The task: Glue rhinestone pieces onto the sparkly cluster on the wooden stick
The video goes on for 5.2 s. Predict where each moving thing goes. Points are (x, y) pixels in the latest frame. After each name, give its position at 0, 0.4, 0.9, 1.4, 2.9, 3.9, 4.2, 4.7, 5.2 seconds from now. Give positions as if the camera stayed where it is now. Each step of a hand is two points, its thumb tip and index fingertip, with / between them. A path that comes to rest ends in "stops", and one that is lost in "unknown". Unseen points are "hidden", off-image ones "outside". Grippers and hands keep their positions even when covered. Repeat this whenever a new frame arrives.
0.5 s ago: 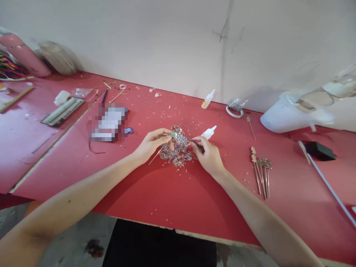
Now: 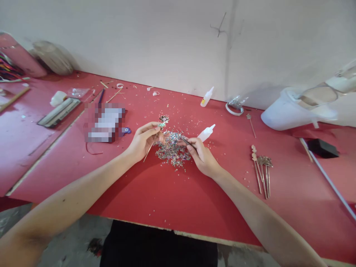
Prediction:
dark curved-tip tweezers: (187, 142) (175, 174) (189, 138) (192, 145) (185, 154) (184, 154) (184, 155) (174, 169) (180, 163)
left hand: (160, 129)/(162, 127) (161, 129)/(163, 128) (162, 130)/(165, 129) (166, 135)/(169, 134) (165, 136)/(169, 134) (163, 132)/(166, 131) (163, 131)/(165, 130) (164, 133)/(166, 131) (164, 133)/(167, 132)
right hand: (188, 147)/(185, 145) (181, 174)/(178, 177) (190, 143)/(187, 142) (189, 148)/(187, 144) (186, 156)/(180, 154) (185, 157)/(181, 155) (186, 158)/(181, 155) (178, 169)/(172, 171) (174, 172)/(167, 173)

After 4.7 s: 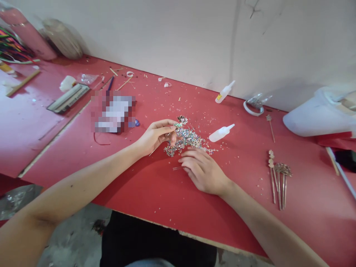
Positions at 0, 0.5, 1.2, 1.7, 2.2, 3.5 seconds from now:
gold hair stick with sparkly ornament: (170, 133) (171, 133) (170, 133) (174, 140) (169, 131) (168, 133)
dark curved-tip tweezers: (182, 168) (190, 162) (201, 154) (208, 142) (200, 146) (197, 149)
left hand: (176, 129)/(179, 127) (176, 129)/(179, 128) (175, 129)/(179, 128) (178, 135)/(182, 135) (174, 126)/(177, 124) (174, 126)/(176, 124)
right hand: (187, 168)/(181, 170) (183, 171)/(175, 171) (197, 156)/(194, 151) (206, 145)/(204, 142) (199, 148)/(195, 146) (196, 152)/(193, 149)

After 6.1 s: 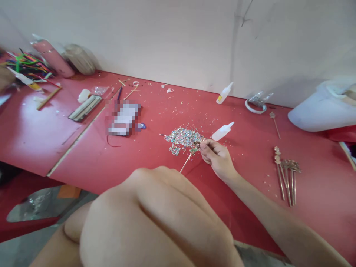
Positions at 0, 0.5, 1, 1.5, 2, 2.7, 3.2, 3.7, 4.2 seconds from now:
gold hair stick with sparkly ornament: (191, 155) (191, 156) (195, 150) (186, 157) (168, 138) stops
dark curved-tip tweezers: (210, 147) (210, 149) (211, 148) (210, 148) (203, 147) (184, 149) (189, 145) stops
right hand: (202, 146)/(203, 152) (202, 145)/(204, 151) (203, 144)/(204, 152) (203, 145)/(200, 149) (197, 147)/(193, 144) (183, 150)/(179, 149) (188, 147)/(184, 145) (185, 149)/(182, 148) (183, 146)/(180, 146)

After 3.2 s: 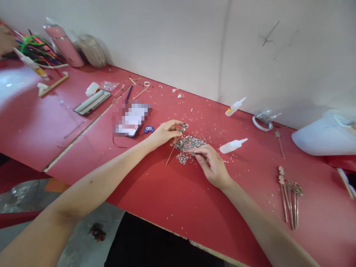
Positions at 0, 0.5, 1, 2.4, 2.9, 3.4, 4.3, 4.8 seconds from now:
dark curved-tip tweezers: (199, 155) (199, 158) (197, 156) (214, 162) (214, 165) (214, 164) (211, 166) (212, 168)
right hand: (198, 157)/(193, 154) (194, 158)/(190, 156) (192, 155)/(188, 154) (215, 167)/(200, 160) (216, 169)/(198, 165) (210, 168)/(200, 163) (204, 169)/(201, 156) (204, 167)/(203, 162)

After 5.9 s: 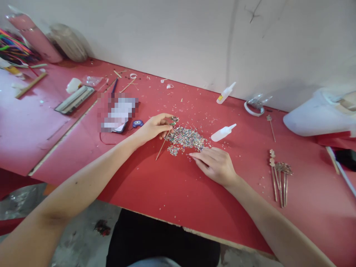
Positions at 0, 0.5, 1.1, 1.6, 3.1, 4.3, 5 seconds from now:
dark curved-tip tweezers: (202, 162) (205, 151) (193, 141) (193, 143) stops
left hand: (171, 127)/(175, 121) (171, 128)/(175, 120) (173, 130)/(177, 121) (173, 131)/(178, 123) (178, 135)/(179, 120) (176, 130)/(176, 117) (176, 130)/(176, 117)
right hand: (196, 158)/(191, 157) (202, 151)/(197, 138) (188, 141)/(185, 132) (188, 141)/(186, 142) stops

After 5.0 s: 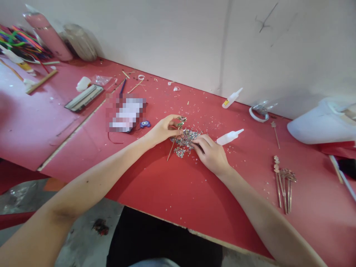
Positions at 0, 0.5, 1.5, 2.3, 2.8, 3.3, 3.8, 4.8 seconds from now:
dark curved-tip tweezers: (197, 146) (198, 146) (203, 144) (203, 144) (203, 144) (203, 145) (201, 145) (205, 146)
left hand: (183, 132)/(183, 120) (183, 132)/(183, 119) (187, 140)/(187, 123) (186, 141)/(187, 124) (186, 140)/(186, 123) (186, 140)/(186, 122) (187, 140)/(187, 123) (189, 142)/(188, 124)

